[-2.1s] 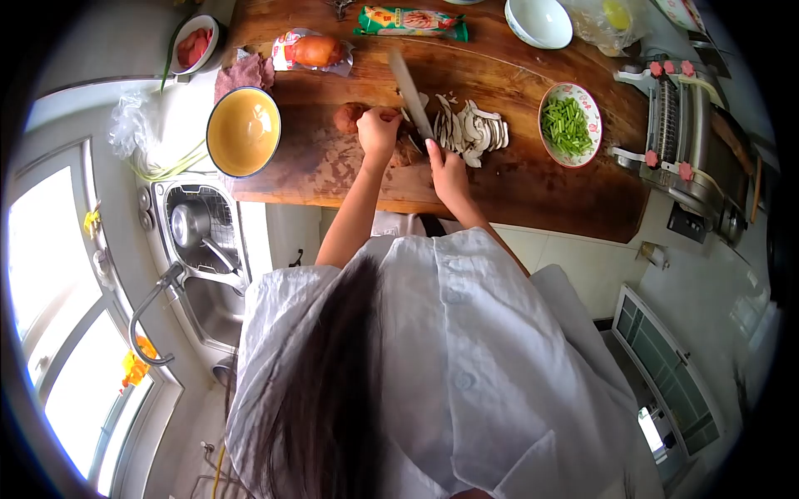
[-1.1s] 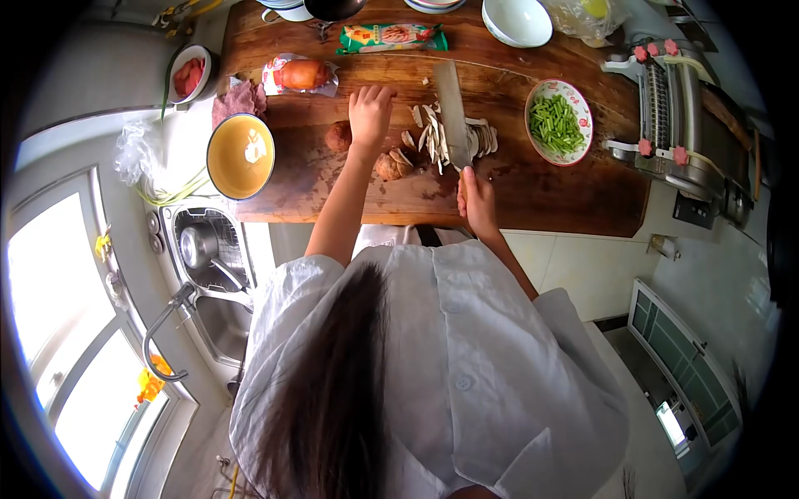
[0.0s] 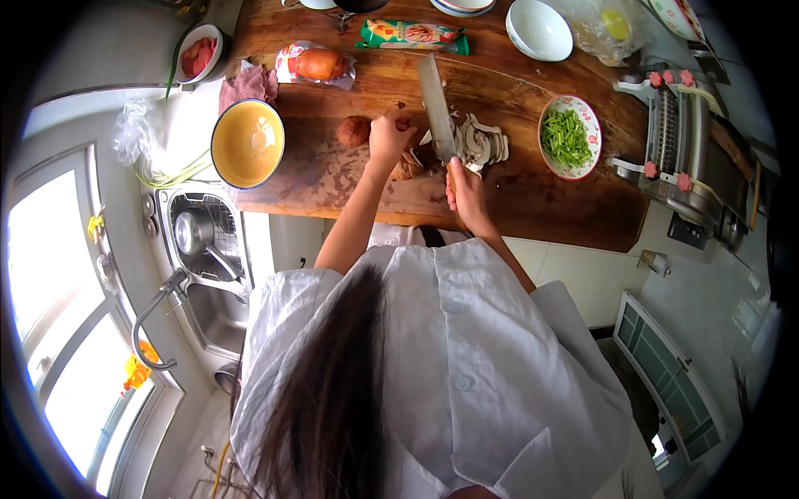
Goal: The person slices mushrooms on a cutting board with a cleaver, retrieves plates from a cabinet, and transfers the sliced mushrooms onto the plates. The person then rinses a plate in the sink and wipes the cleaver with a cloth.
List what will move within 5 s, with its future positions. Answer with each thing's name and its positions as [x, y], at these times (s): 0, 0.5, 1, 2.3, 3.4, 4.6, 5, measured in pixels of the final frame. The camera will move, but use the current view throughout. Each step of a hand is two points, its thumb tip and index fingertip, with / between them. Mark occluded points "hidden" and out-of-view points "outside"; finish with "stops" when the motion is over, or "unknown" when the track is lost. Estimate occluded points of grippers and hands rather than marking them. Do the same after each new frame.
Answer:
steel cleaver with wooden handle: [438, 115] [418, 114] [413, 121] [449, 174] [408, 166] [404, 163] [406, 148]
left hand: [413, 127]/[408, 119] [405, 125]/[400, 122] [404, 125]/[401, 120] [459, 138]/[465, 134] [404, 174]/[402, 163] stops
right hand: [456, 159]/[449, 184] [437, 152]/[440, 182] [418, 149]/[417, 163] [459, 213]/[476, 207] [435, 208]/[444, 218] [426, 206]/[438, 215] [422, 192]/[428, 196]

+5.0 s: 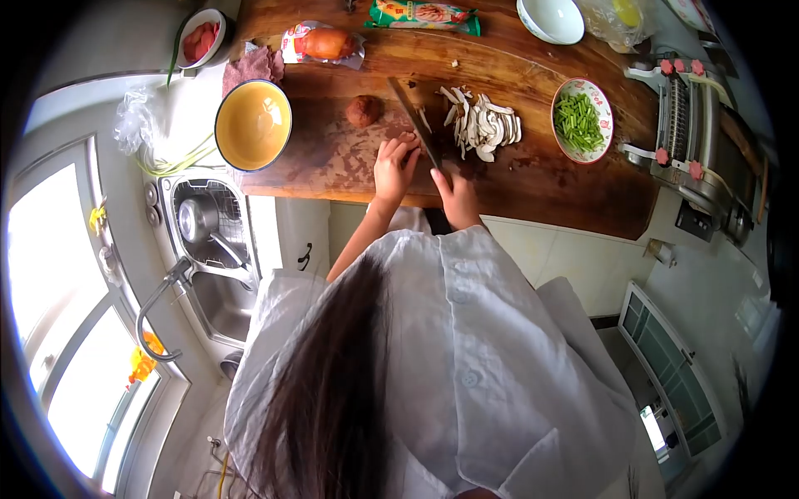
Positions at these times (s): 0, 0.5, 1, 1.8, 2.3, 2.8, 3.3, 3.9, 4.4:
steel cleaver with wooden handle: [418, 127] [429, 133] [414, 144] [421, 135] [425, 149] [422, 135] [409, 144] [422, 142] [424, 148]
right hand: [435, 172]/[441, 177] [454, 172]/[455, 200] [440, 187]/[450, 193] [447, 172]/[451, 200] [444, 191]/[450, 197] [448, 176]/[448, 200] [425, 185]/[436, 192] [446, 185]/[449, 207] [434, 181]/[439, 195]

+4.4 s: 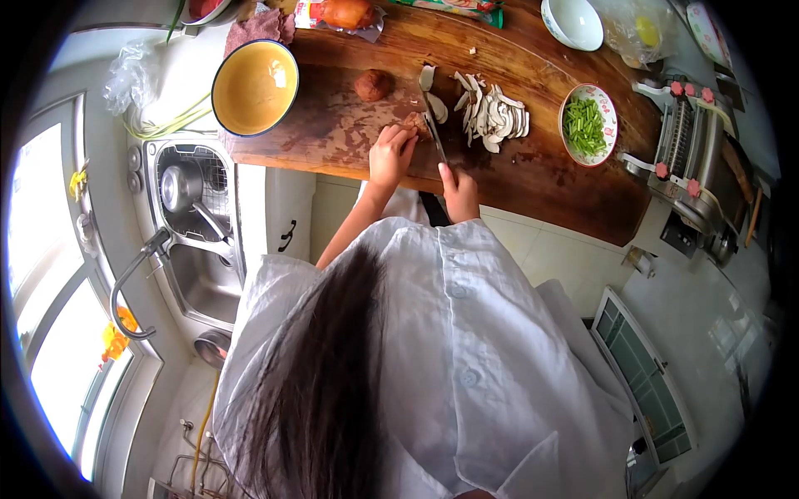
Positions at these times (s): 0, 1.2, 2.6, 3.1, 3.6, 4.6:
steel cleaver with wooden handle: [433, 130] [437, 124] [446, 106] [431, 118] [423, 129] [428, 117]
right hand: [441, 165]/[443, 179] [443, 161]/[442, 170] [459, 155]/[453, 170] [454, 162]/[453, 189] [439, 171]/[442, 177] [447, 163]/[445, 187]

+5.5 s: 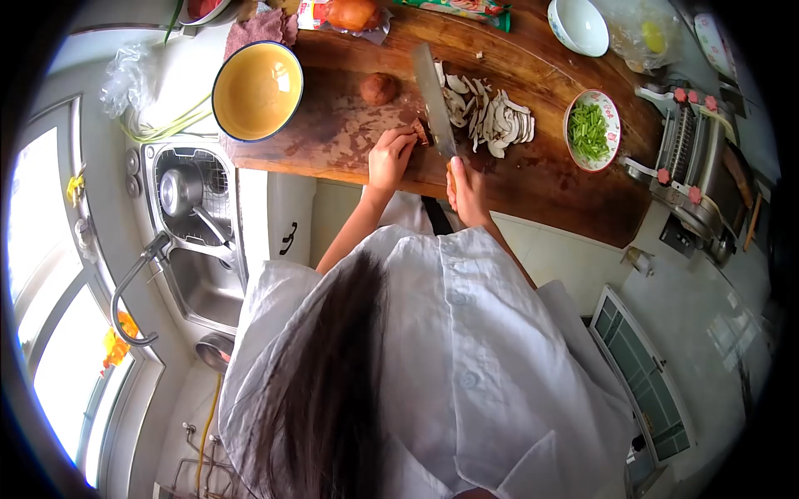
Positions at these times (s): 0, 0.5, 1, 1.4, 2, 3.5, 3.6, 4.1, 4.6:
steel cleaver with wooden handle: [437, 109] [429, 127] [434, 116] [427, 126] [429, 120] [493, 108] [491, 107] [443, 129] [416, 140]
light brown cracked mushroom: [416, 132] [413, 133] [414, 133] [412, 132] [411, 133] [432, 120] [432, 120] [409, 136] [404, 134]
left hand: [414, 141]/[413, 137] [411, 140]/[411, 137] [411, 140]/[410, 136] [409, 139]/[410, 135] [410, 138]/[408, 135] [441, 70]/[435, 58] [437, 71]/[429, 62] [404, 134]/[398, 128] [402, 134]/[398, 129]
right hand: [456, 157]/[452, 179] [445, 170]/[445, 193] [456, 164]/[448, 186] [446, 170]/[449, 195] [453, 166]/[446, 190] [498, 161]/[483, 182] [499, 161]/[484, 184] [466, 176]/[460, 200] [429, 188]/[431, 209]

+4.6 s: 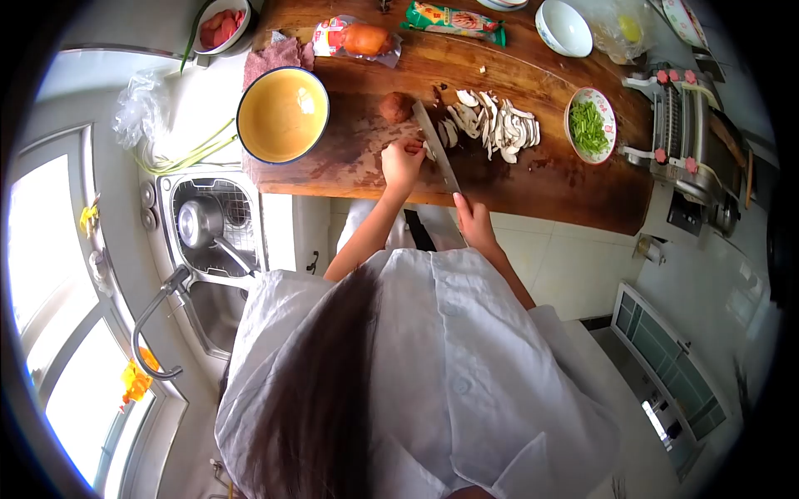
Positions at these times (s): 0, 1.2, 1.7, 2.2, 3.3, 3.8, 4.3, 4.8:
steel cleaver with wooden handle: [438, 152] [458, 140] [450, 122] [503, 136] [473, 139] [436, 157] [435, 162] [439, 143]
left hand: [423, 149]/[418, 145] [429, 136]/[424, 133] [428, 136]/[424, 133] [459, 136]/[446, 130] [416, 153]/[408, 141] [406, 159]/[400, 155] [413, 155]/[408, 154] [412, 153]/[407, 152]
right hand: [456, 195]/[459, 216] [475, 182]/[471, 209] [458, 166]/[454, 192] [506, 183]/[493, 203] [485, 186]/[472, 207] [460, 200]/[458, 224] [454, 204]/[452, 232] [443, 190]/[438, 217]

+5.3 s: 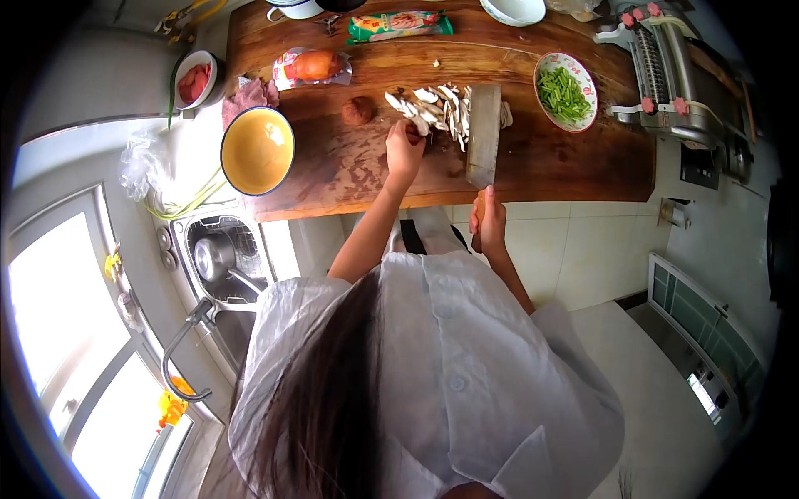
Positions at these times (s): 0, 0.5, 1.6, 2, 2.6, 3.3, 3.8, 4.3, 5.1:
steel cleaver with wooden handle: [483, 141] [504, 139] [418, 155] [410, 157] [486, 125] [485, 119] [430, 131] [409, 151] [452, 140]
round dark brown mushroom: [358, 111] [358, 111] [358, 111] [358, 111] [358, 111] [357, 111] [407, 140] [403, 137] [397, 133]
left hand: [423, 139]/[414, 127] [437, 119]/[415, 111] [395, 154]/[389, 151] [394, 154]/[389, 151] [414, 123]/[387, 94] [372, 121]/[357, 95] [414, 149]/[400, 129] [401, 146]/[399, 139] [406, 142]/[398, 130]
right hand: [492, 187]/[478, 210] [513, 183]/[496, 204] [447, 194]/[454, 222] [429, 199]/[441, 221] [497, 175]/[489, 198] [500, 168]/[488, 190] [458, 172]/[454, 194] [428, 193]/[443, 203] [464, 169]/[464, 190]

